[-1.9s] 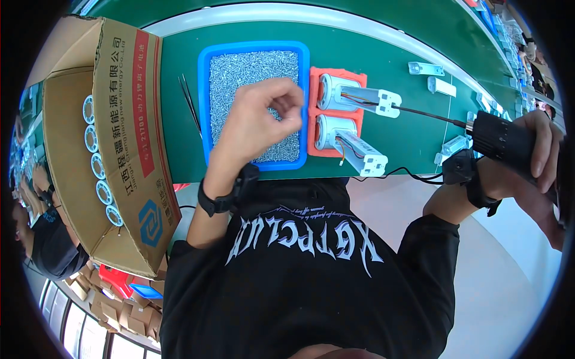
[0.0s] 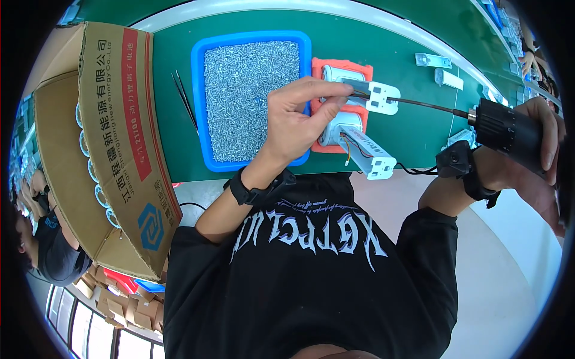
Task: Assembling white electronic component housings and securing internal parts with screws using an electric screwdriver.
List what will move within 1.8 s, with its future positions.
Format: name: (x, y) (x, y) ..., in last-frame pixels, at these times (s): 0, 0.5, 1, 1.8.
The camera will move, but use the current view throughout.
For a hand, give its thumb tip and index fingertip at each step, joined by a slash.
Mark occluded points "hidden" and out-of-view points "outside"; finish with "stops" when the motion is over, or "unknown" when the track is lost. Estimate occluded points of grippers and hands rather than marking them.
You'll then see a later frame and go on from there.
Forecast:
black electric screwdriver: hidden (511, 139) (505, 144) (487, 150)
left hand: (341, 101)/(347, 90) (340, 101)/(348, 92) (340, 102)/(351, 90) (285, 110)/(285, 105)

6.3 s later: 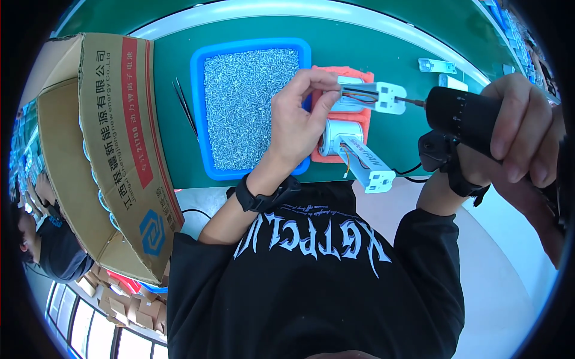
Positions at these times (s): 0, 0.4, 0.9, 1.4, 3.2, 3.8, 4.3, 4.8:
black electric screwdriver: hidden hidden (508, 170) (494, 177) (527, 197) (369, 101) (381, 98) (381, 112)
white housing with bracket attached: (363, 95) (366, 97) (360, 101) (362, 105) (355, 95) (331, 70) hidden hidden
white housing with bracket attached: (355, 154) (355, 154) (355, 154) (355, 154) (355, 154) (341, 113) hidden outside
left hand: (339, 93)/(338, 84) (333, 93)/(335, 83) (344, 106)/(350, 99) (345, 108)/(354, 86) (328, 102)/(325, 69) (336, 126)/(333, 93) unknown

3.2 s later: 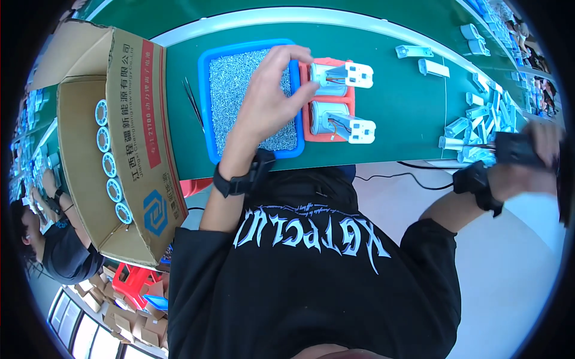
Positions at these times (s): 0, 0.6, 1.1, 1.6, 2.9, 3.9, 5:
black electric screwdriver: (524, 151) (361, 94) (372, 89) (374, 102) (375, 109) stops
white housing with bracket attached: (339, 78) (317, 63) outside outside hidden hidden hidden
white housing with bracket attached: (340, 123) (328, 94) outside outside hidden hidden hidden
white cylindrical housing with wires: hidden hidden hidden hidden hidden (128, 90) (321, 262)
left hand: (316, 86)/(311, 59) (327, 112)/(322, 84) outside outside unknown

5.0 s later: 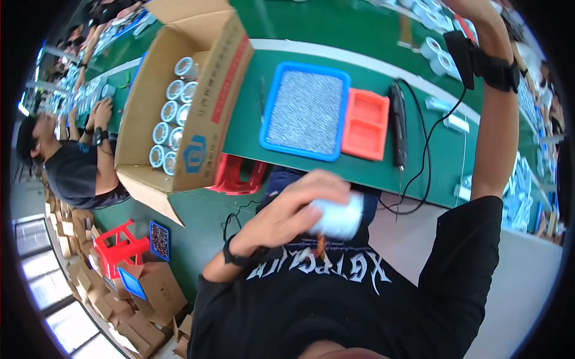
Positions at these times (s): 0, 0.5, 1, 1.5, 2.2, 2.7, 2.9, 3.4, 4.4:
white cylindrical housing with wires: (336, 216) (377, 148) (363, 138) stops
long white plastic bracket: (438, 105) (438, 105) (438, 105) (438, 105) (438, 105) (438, 105) (438, 105) (437, 95) (405, 96)
left hand: (320, 217)/(342, 199) (365, 166)/(378, 139) (356, 159)/(364, 131) (353, 155)/(360, 127) (350, 164)/(356, 137) (338, 155)/(351, 135) (341, 128)/(351, 109) (366, 120)/(374, 116) (368, 121)/(375, 113)
right hand: outside (368, 120)/(357, 102) (368, 126)/(360, 97) (366, 128)/(360, 99) (363, 131)/(358, 100) (435, 111)/(433, 85) (451, 120)/(449, 102) (444, 105)/(443, 85) (397, 118)/(402, 83)

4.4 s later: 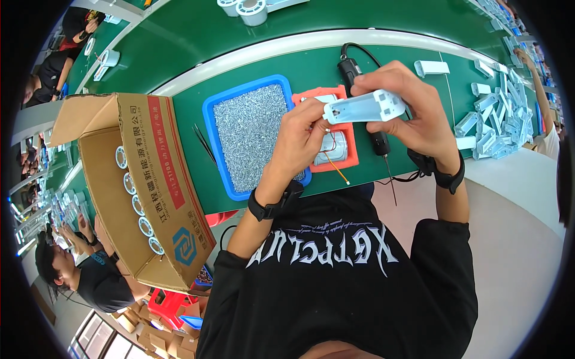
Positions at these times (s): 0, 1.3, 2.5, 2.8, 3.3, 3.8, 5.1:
white cylindrical housing with wires: (324, 101) (315, 112) stops
long white plastic bracket: (364, 109) (320, 105) (330, 109) stops
long white plastic bracket: (432, 68) (432, 68) (425, 66) (432, 62) (395, 153) (365, 165) (345, 152)
left hand: (328, 122)/(333, 109) (320, 123)/(313, 98) (319, 158)/(328, 140) (325, 158)/(337, 147) (333, 149)/(336, 143) (333, 153)/(335, 145) (333, 159)/(325, 130)
right hand: (361, 132)/(355, 82) (330, 115)/(321, 92) (432, 73)/(431, 54) (431, 76)/(438, 62) (400, 168)/(403, 113) (362, 168)/(359, 145) (348, 160)/(337, 139)

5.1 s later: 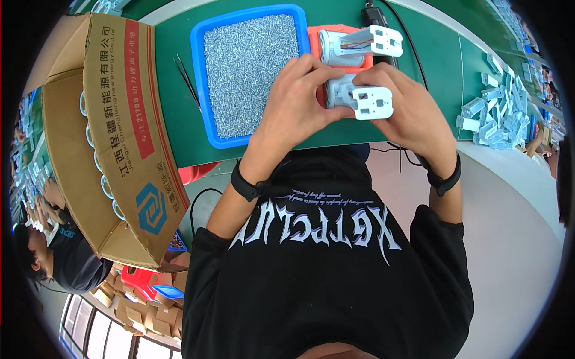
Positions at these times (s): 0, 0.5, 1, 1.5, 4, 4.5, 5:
black electric screwdriver: (376, 22) (376, 22) (376, 22) (376, 22) (525, 148) (500, 157) (488, 149)
long white plastic bracket: (367, 101) (372, 104) (361, 112) (374, 102) (383, 106) stops
left hand: (344, 110)/(340, 75) (342, 111)/(342, 75) (343, 112)/(339, 79) (322, 106)/(312, 77) (360, 113)/(362, 101) (283, 102)/(283, 90) (283, 100)/(285, 94)
right hand: (366, 111)/(360, 84) (369, 110)/(362, 83) (361, 115)/(353, 87) (387, 74)/(401, 46) unknown

